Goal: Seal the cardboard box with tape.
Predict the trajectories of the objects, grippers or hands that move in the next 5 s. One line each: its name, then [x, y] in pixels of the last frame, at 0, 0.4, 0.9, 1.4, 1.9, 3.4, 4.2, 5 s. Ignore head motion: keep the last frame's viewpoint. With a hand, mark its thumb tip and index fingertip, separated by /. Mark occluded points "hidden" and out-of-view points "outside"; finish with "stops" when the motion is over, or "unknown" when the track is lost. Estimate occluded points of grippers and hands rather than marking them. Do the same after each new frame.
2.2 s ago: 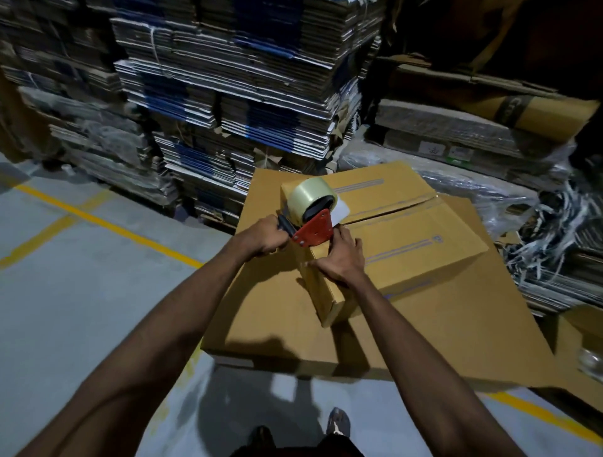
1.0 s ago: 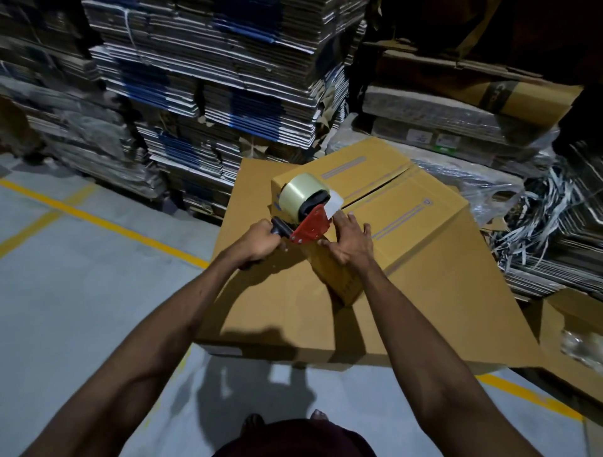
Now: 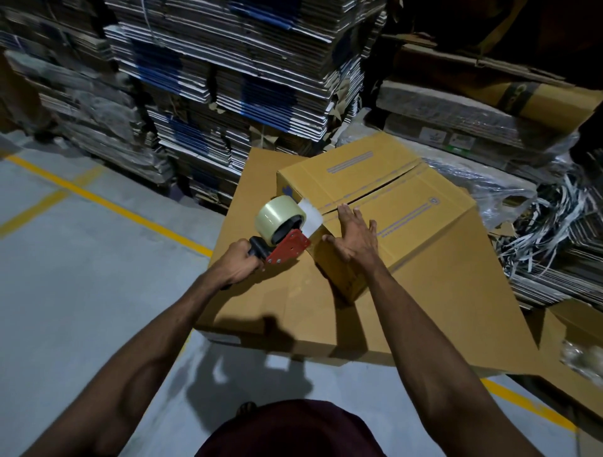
red tape dispenser with clear tape roll: [281, 236] [294, 240] [291, 246] [271, 238] [260, 238] [281, 232] stops
small brown cardboard box with blue print: [377, 207] [376, 203] [376, 203] [374, 202] [375, 204] [395, 228] [383, 227] [381, 231]
left hand: [258, 268]/[255, 265] [279, 263]/[277, 265] [270, 257]/[264, 258] [254, 253]/[249, 253] [270, 268]/[253, 259] [405, 211]/[402, 211] [414, 211]/[409, 211] [374, 210]/[373, 206]
right hand: [322, 235]/[342, 204] [309, 216]/[325, 205] [288, 251]/[328, 218] [321, 254]/[320, 232] [331, 254]/[321, 230] [417, 213]/[416, 215] [465, 216]/[463, 213] [468, 218]/[469, 216]

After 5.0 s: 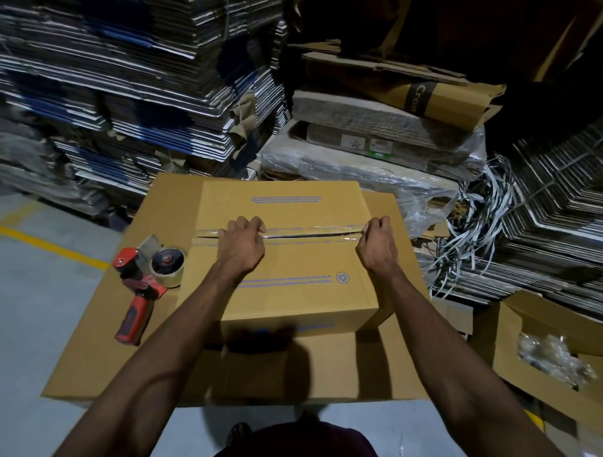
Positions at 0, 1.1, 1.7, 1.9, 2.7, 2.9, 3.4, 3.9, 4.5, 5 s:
red tape dispenser with clear tape roll: [145, 280] [145, 280] [145, 280] [135, 278] [95, 224] [104, 204] [152, 169] [166, 136] [188, 119] [198, 122]
small brown cardboard box with blue print: [283, 254] [302, 256] [305, 255] [311, 252] [315, 260] [305, 258] stops
left hand: [258, 236]/[259, 231] [243, 212]/[232, 200] [160, 259]/[157, 251] [144, 301]/[111, 288] [139, 246]/[135, 243] [140, 213]/[141, 221] [182, 189]/[175, 199] [194, 166]/[186, 174] [205, 167]/[195, 164] [207, 169]/[206, 170]
right hand: [366, 232]/[370, 229] [372, 261]/[379, 254] [208, 247]/[224, 227] [169, 288]/[168, 247] [155, 249]/[175, 236] [174, 214]/[172, 216] [209, 182]/[198, 170] [274, 183]/[272, 184] [244, 149]/[228, 168] [247, 170]/[241, 175]

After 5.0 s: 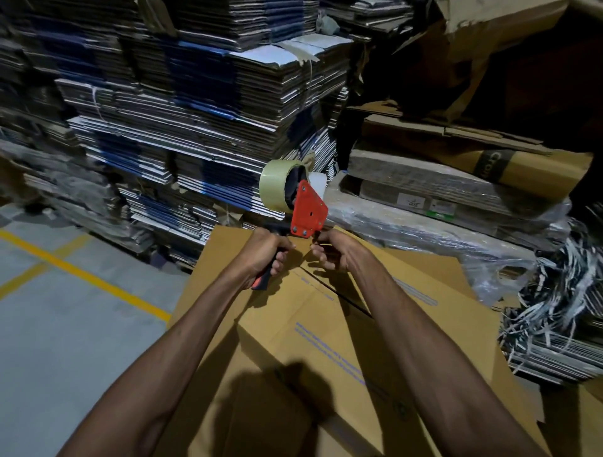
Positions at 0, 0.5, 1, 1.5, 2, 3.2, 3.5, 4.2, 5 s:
red tape dispenser with clear tape roll: [294, 207] [300, 215] [300, 229] [301, 236] [297, 238] [297, 243] [275, 264] [262, 277] [218, 306]
small brown cardboard box with blue print: [367, 335] [367, 335] [367, 335] [367, 335] [367, 335] [369, 328] [368, 327] [374, 333] [363, 349]
left hand: [289, 248]/[290, 251] [287, 254]/[286, 254] [282, 268]/[282, 269] [285, 272]/[283, 275] [280, 274]/[283, 275] [274, 272]/[277, 279] [247, 296]/[250, 302] [237, 302]/[239, 307] [211, 325]/[207, 335]
right hand: [319, 241]/[314, 247] [332, 227]/[334, 229] [344, 211]/[354, 215] [339, 217]/[349, 224] [340, 232]/[347, 231] [319, 235]/[339, 238] [318, 235]/[339, 238] [298, 286]/[289, 282] [285, 297]/[285, 280]

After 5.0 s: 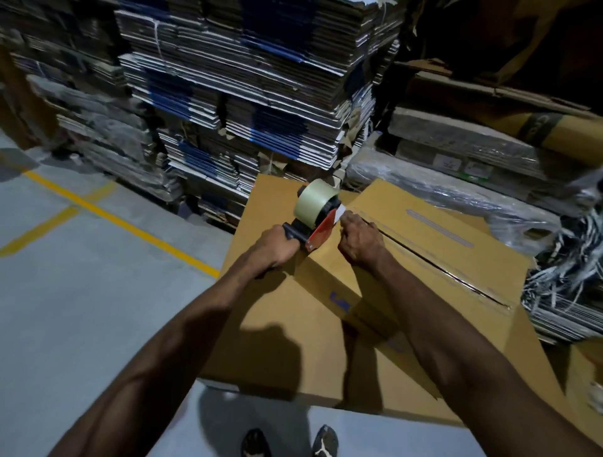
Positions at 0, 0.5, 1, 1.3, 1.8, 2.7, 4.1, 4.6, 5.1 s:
red tape dispenser with clear tape roll: [315, 219] [305, 226] [304, 223] [290, 237] [290, 246] [265, 266] [261, 270] stops
small brown cardboard box with blue print: [410, 278] [416, 280] [419, 275] [421, 276] [426, 286] [421, 279] [425, 278] [418, 272] [413, 268]
left hand: [292, 242]/[291, 248] [282, 251]/[281, 258] [283, 252]/[282, 258] [264, 267]/[265, 270] [265, 273]/[266, 275] [247, 296]/[241, 300] [330, 227]/[320, 234] [331, 220]/[322, 225] [342, 209]/[332, 222]
right hand: [344, 231]/[342, 217] [319, 248]/[332, 220] [310, 275]/[325, 229] [312, 274]/[329, 226] [303, 243]/[321, 220] [314, 275]/[314, 246] [344, 247]/[337, 235] [347, 207]/[344, 213] [358, 189]/[359, 200]

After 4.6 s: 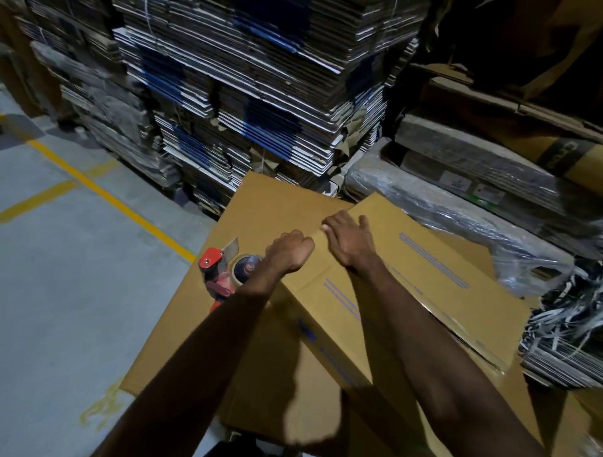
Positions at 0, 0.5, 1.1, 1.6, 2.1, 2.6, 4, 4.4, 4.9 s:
small brown cardboard box with blue print: [396, 311] [392, 304] [395, 301] [398, 297] [402, 300] [411, 308] [422, 391] [442, 389] [442, 386]
left hand: [305, 238]/[297, 242] [321, 226]/[310, 238] [321, 226]/[308, 238] [323, 224]/[312, 236] [323, 225]/[312, 242] [323, 226]/[306, 238] [310, 376]/[321, 331] [326, 385]/[329, 378] [323, 358]/[335, 331]
right hand: [326, 225]/[325, 229] [343, 205]/[345, 217] [352, 192]/[361, 211] [360, 192]/[368, 200] [366, 184]/[376, 206] [353, 219]/[375, 206] outside/[392, 415] outside/[420, 442] outside/[430, 441]

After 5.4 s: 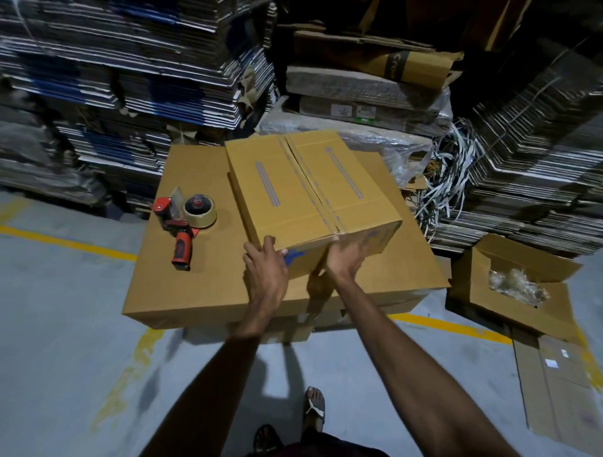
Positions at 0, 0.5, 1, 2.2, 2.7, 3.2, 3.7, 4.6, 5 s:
red tape dispenser with clear tape roll: [184, 222] [184, 222] [184, 222] [184, 222] [183, 217] [176, 201] [184, 140] [239, 108] [259, 94]
small brown cardboard box with blue print: [309, 198] [299, 191] [300, 168] [304, 155] [298, 160] [309, 179] [319, 184] stops
left hand: [283, 253]/[273, 243] [282, 232]/[283, 224] [258, 171]/[251, 166] [247, 176]/[243, 169] [199, 241]/[172, 227] [177, 209]/[175, 213] [199, 155]/[196, 154] [244, 133]/[238, 130] [256, 123]/[255, 121]
right hand: [336, 240]/[363, 233] [319, 225]/[353, 220] [345, 187]/[358, 174] [249, 188]/[251, 163] [221, 192]/[224, 178] [210, 191]/[221, 176] [223, 166]/[222, 156] [288, 142]/[283, 145] [282, 121]/[270, 136]

